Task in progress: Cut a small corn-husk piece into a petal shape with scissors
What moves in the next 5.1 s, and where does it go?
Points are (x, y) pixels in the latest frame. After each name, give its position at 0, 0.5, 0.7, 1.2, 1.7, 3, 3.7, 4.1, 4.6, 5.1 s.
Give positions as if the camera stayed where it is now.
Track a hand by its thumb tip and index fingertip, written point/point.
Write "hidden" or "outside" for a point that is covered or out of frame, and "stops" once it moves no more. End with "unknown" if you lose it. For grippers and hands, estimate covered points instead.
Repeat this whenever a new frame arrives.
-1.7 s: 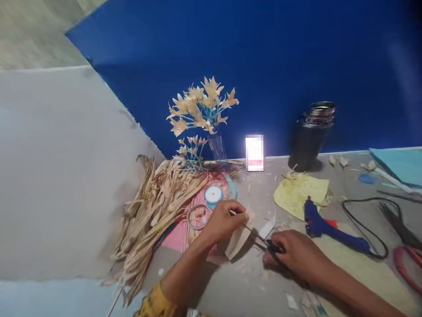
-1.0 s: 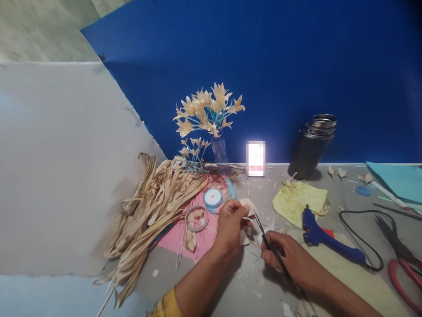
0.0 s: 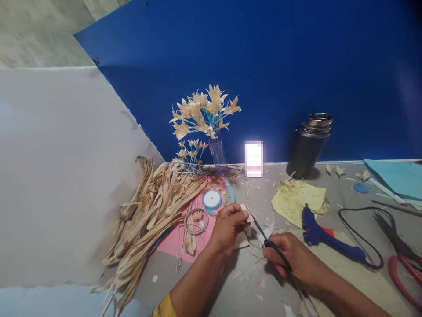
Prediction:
black-handled scissors: (267, 241) (280, 220) (283, 221) (285, 221) (285, 223) (286, 224) (285, 223) (290, 219) (293, 215) (294, 213)
small pale corn-husk piece: (247, 213) (256, 217) (263, 223) (265, 232) (269, 232) (265, 238) (269, 228) (264, 223) (262, 227) (261, 230)
left hand: (251, 212)/(243, 216) (260, 217)/(252, 218) (266, 223)/(259, 225) (266, 230)/(265, 236) (269, 231)/(266, 238) (271, 241)/(265, 243) (266, 227)/(261, 233) (260, 223)/(258, 231) (257, 226)/(256, 236) (255, 227)/(254, 236)
right hand: (257, 250)/(282, 272) (260, 231)/(266, 228) (260, 228)/(268, 225) (265, 233)/(273, 233) (262, 232)/(268, 230) (266, 239)/(271, 234) (264, 234)/(268, 227) (275, 228)/(273, 225) (278, 229)/(277, 230) (282, 227)/(278, 229)

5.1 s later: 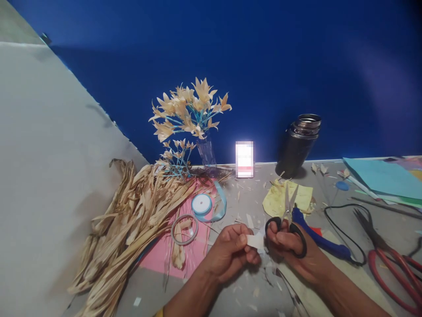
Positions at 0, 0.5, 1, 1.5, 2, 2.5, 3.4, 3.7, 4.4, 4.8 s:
black-handled scissors: (288, 220) (290, 218) (281, 226) (259, 245) (257, 250) (258, 251) (259, 255) (259, 252) (281, 229) (279, 231)
small pale corn-husk piece: (255, 241) (254, 237) (258, 231) (235, 221) (235, 221) (235, 221) (234, 222) (235, 221) (253, 233) (257, 241)
left hand: (249, 240)/(248, 247) (246, 233)/(245, 244) (257, 235)/(254, 235) (234, 220)/(231, 222) (235, 222)/(231, 223) (235, 222)/(231, 223) (234, 223)/(231, 223) (236, 221)/(231, 223) (254, 235)/(250, 236) (256, 235)/(250, 237)
right hand: (278, 237)/(272, 237) (277, 232)/(272, 229) (259, 235)/(264, 233) (257, 254)/(260, 271) (255, 264)/(266, 280) (256, 263)/(270, 283) (256, 264)/(275, 283) (253, 262)/(274, 283) (257, 239)/(262, 235) (260, 244)/(265, 238)

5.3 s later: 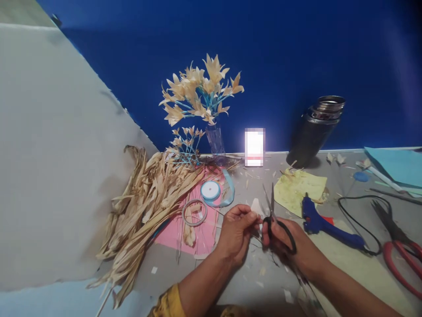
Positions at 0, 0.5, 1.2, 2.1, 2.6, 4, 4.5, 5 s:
black-handled scissors: (273, 218) (264, 230) (264, 229) (265, 231) (286, 215) (266, 238) (267, 235) (292, 214)
small pale corn-husk piece: (256, 209) (251, 206) (250, 206) (251, 206) (258, 212) (248, 218) (250, 215) (267, 225)
left hand: (258, 213)/(251, 213) (256, 212)/(247, 212) (255, 212)/(248, 214) (255, 212)/(248, 215) (261, 217)/(254, 217) (248, 218)/(245, 218) (250, 215)/(245, 215) (272, 234)/(266, 232)
right hand: (269, 221)/(265, 240) (258, 237)/(269, 257) (256, 238)/(268, 256) (257, 241)/(273, 257) (262, 223)/(268, 223) (266, 255)/(275, 262) (258, 246)/(277, 259) (270, 221)/(273, 220)

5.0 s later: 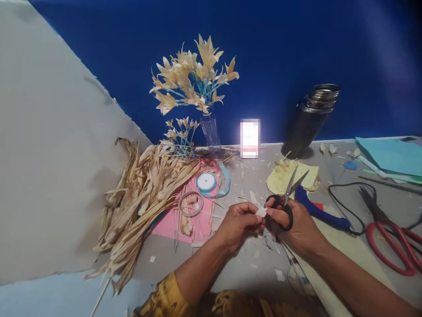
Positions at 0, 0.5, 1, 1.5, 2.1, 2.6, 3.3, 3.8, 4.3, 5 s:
black-handled scissors: (285, 202) (280, 200) (258, 217) (258, 218) (259, 219) (259, 219) (288, 199) (299, 197) (289, 205) (286, 205)
small pale corn-husk piece: (261, 212) (260, 211) (246, 198) (246, 197) (244, 198) (245, 198) (265, 214) (269, 209) (261, 212) (262, 215)
left hand: (266, 220)/(260, 219) (262, 213)/(256, 216) (247, 198)/(244, 202) (247, 198)/(245, 203) (247, 198)/(243, 204) (247, 198)/(243, 203) (264, 210)/(262, 218) (261, 217)/(256, 218) (268, 215)/(258, 213) (268, 217)/(257, 218)
right hand: (264, 209)/(267, 207) (263, 207)/(267, 212) (249, 228)/(261, 238) (248, 228)/(263, 239) (248, 228)/(264, 240) (250, 226)/(268, 242) (267, 207)/(269, 206) (276, 203)/(280, 206) (267, 212)/(269, 210) (263, 215)/(267, 210)

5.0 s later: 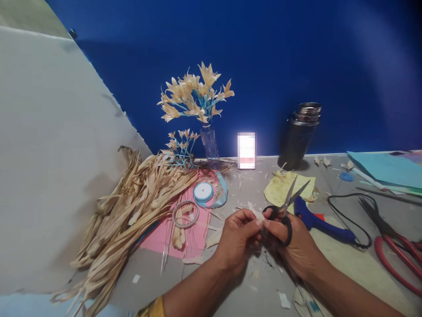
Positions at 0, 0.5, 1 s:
black-handled scissors: (284, 210) (277, 218) (294, 203)
small pale corn-husk piece: (259, 222) (254, 214) (237, 178)
left hand: (266, 223)/(255, 226) (259, 220)/(251, 223) (240, 181)/(235, 182)
right hand: (260, 221)/(265, 217) (253, 230)/(262, 228) (272, 209)/(274, 221)

